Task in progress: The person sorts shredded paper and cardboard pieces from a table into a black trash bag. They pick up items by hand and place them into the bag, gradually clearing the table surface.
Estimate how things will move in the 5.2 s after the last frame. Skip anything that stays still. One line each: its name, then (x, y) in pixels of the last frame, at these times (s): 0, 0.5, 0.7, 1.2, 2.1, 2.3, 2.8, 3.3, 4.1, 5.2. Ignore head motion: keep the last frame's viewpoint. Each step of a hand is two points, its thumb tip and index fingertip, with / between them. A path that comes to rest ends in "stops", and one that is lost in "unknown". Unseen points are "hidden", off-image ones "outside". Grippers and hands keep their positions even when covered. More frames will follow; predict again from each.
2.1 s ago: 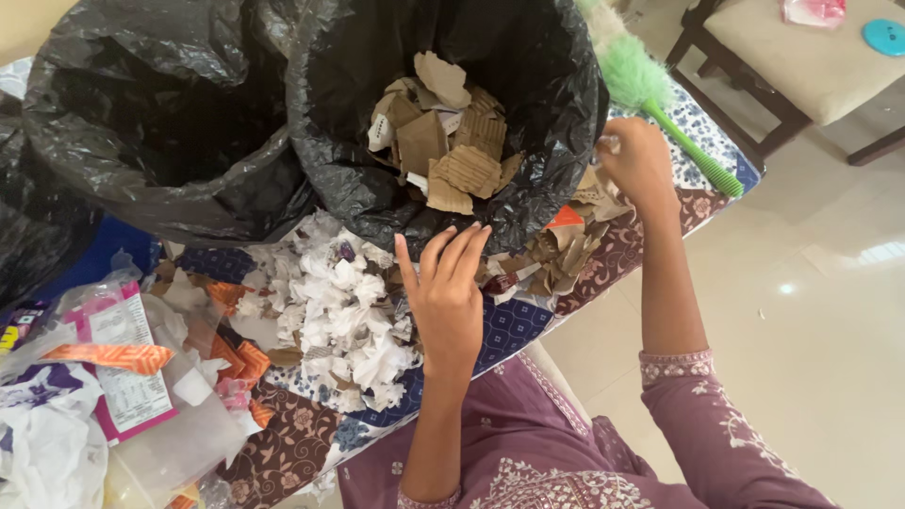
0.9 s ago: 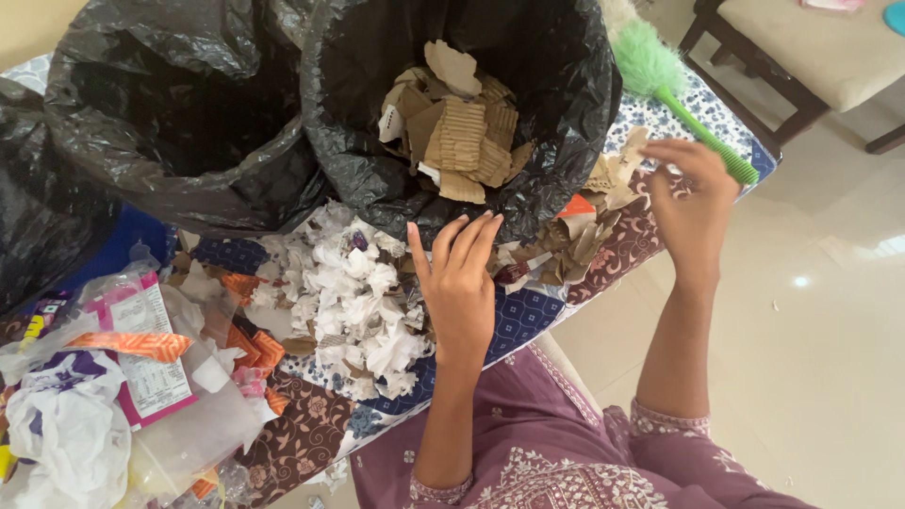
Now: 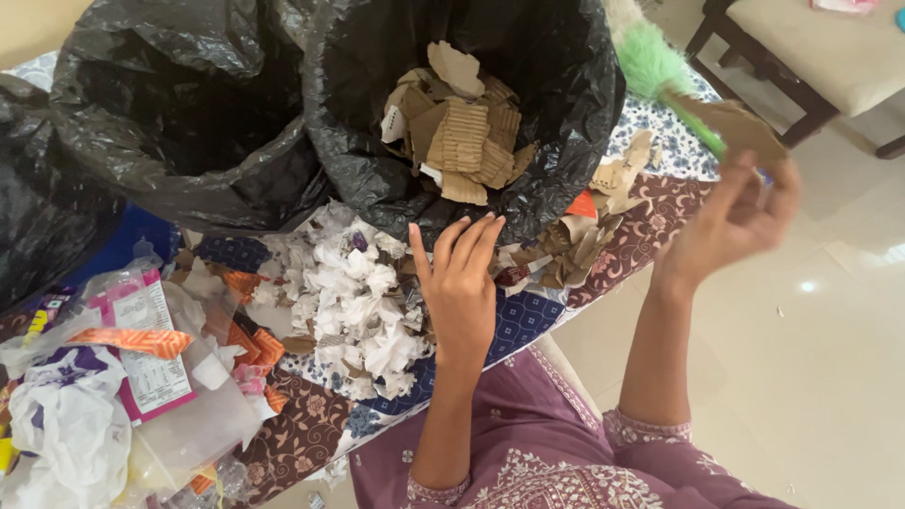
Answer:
torn brown cardboard piece: (735, 127) (424, 129) stops
oblong cardboard scrap: hidden hidden hidden (614, 174) (726, 143) (600, 146) (423, 104) stops
cardboard scrap with blue and white print: hidden hidden hidden hidden hidden hidden hidden hidden (627, 144) (390, 120)
right hand: (739, 162)/(759, 158) (498, 186)/(484, 164) (585, 166)/(594, 153) (600, 194)/(616, 142) (701, 154)/(720, 135) (609, 151)/(615, 130) (508, 128)/(493, 91) (626, 155)/(637, 123) (609, 149)/(620, 111) (745, 145)/(708, 162)

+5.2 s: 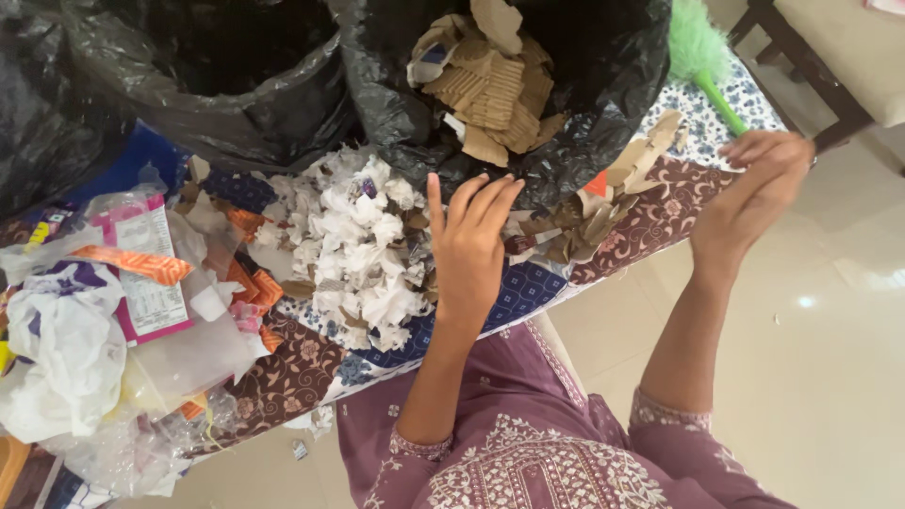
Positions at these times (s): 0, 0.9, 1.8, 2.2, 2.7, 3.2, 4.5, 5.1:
orange carton piece: (597, 184) (634, 147) (443, 57) stops
large flat cardboard piece: (643, 153) (643, 153) (643, 153) (643, 153) (644, 170) (700, 138) (494, 82) (494, 82)
right hand: (786, 149)/(744, 163) (654, 168)/(657, 152) (557, 113)/(540, 106) (720, 164)/(713, 145) (626, 201)/(625, 179) (732, 182)/(741, 171) (668, 179)/(655, 160) (641, 194)/(644, 166)

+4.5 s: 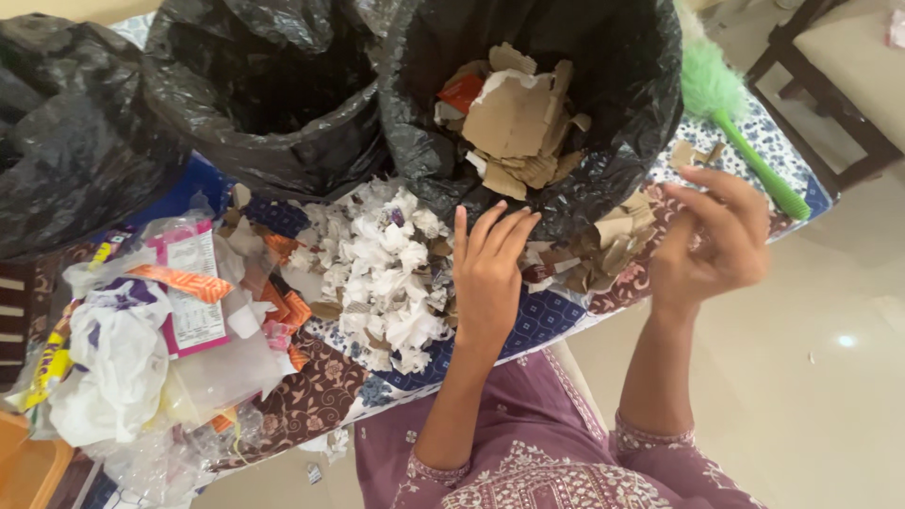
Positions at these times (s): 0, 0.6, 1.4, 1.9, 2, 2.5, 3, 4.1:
cardboard piece with black and white face: hidden (642, 220) (763, 163) (665, 110) (638, 78) (522, 57) (465, 81) (465, 81)
small cardboard scrap: hidden hidden hidden hidden hidden hidden (634, 214) (677, 176)
right hand: (688, 202)/(674, 185) (662, 215)/(664, 188) (749, 202)/(759, 192) (667, 165)/(672, 169) (649, 128)/(650, 129) (559, 81)/(555, 69) (729, 154)/(732, 145) (701, 175)/(706, 158)

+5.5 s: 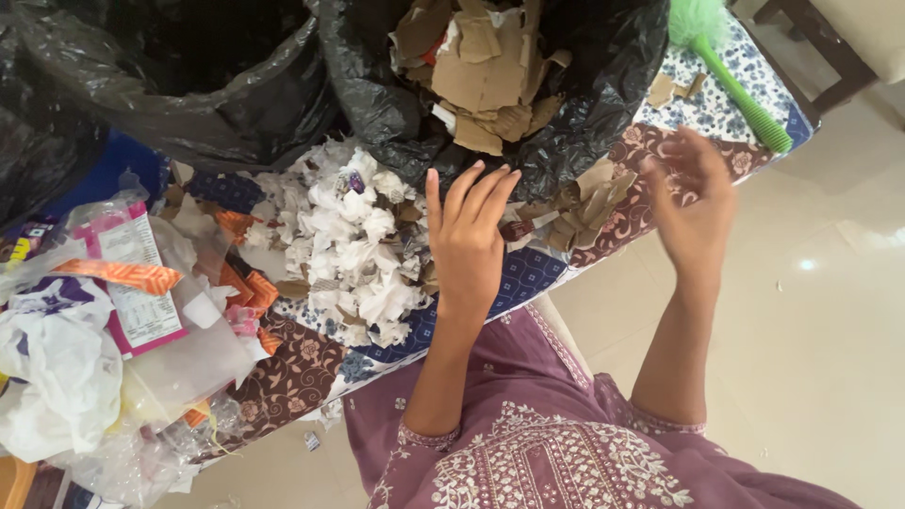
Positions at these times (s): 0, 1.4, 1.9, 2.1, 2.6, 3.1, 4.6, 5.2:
wavy rectangular cardboard piece: (594, 191) (660, 53) (447, 78) stops
curved corrugated cardboard scrap: hidden hidden (590, 186) (590, 186) (602, 182) (614, 173) (506, 66) (506, 66)
creased cardboard scrap: hidden hidden hidden hidden hidden hidden (599, 185) (631, 172)
right hand: (647, 163)/(681, 123) (575, 126)/(644, 82) (648, 124)/(650, 113) (660, 145)/(676, 123) (581, 186)/(616, 141) (595, 162)/(627, 121) (579, 196)/(616, 146) (636, 161)/(664, 131)

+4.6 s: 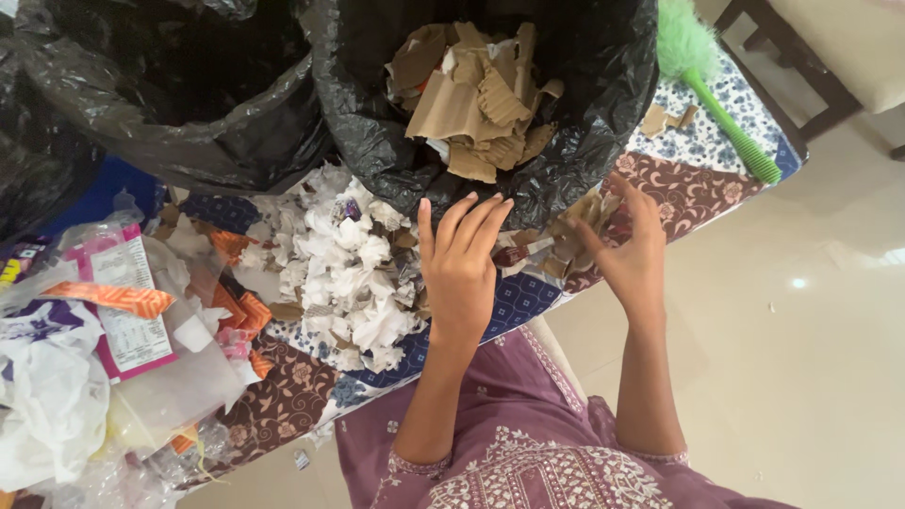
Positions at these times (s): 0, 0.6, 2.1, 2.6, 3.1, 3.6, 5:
creased cardboard scrap: (594, 215) (626, 202) (517, 36) stops
large folded white-edged cardboard piece: hidden hidden (591, 210) (664, 149) (636, 185) (607, 222) (652, 151)
right hand: (574, 225)/(612, 177) (631, 192)/(658, 165) (576, 219)/(637, 146) (635, 178)/(732, 129) (597, 185)/(678, 170) (647, 175)/(673, 148) (625, 215)/(699, 127)

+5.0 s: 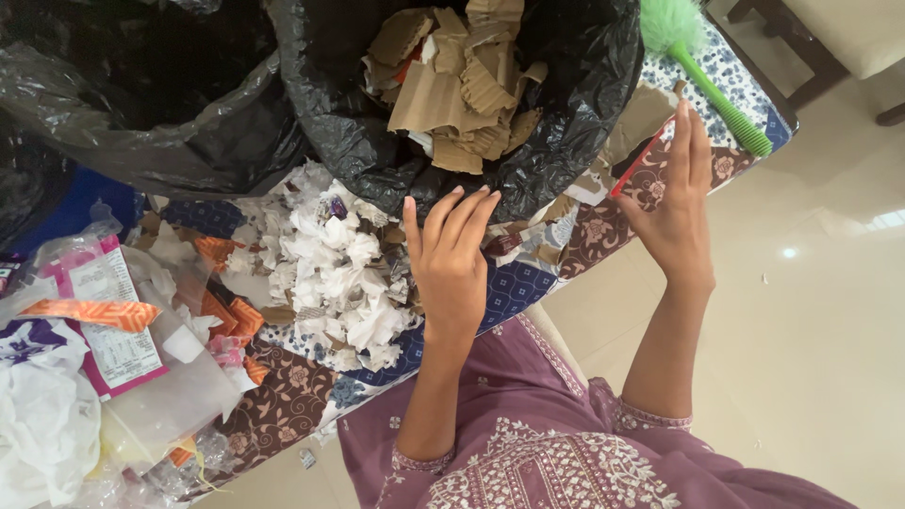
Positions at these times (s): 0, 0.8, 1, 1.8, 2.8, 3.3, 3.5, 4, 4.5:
large folded white-edged cardboard piece: (636, 134) (776, 290) (503, 73) (424, 87) stops
thin pale cardboard scrap: hidden hidden hidden (589, 188) (820, 227) (469, 8) (440, 8) stops
right hand: (612, 200)/(682, 107) (712, 218)/(736, 242) (552, 214)/(585, 165) (601, 182)/(645, 139) (796, 234)/(828, 230) (566, 114)/(579, 99) (647, 101)/(659, 92) (596, 178)/(622, 130) (576, 177)/(596, 156)

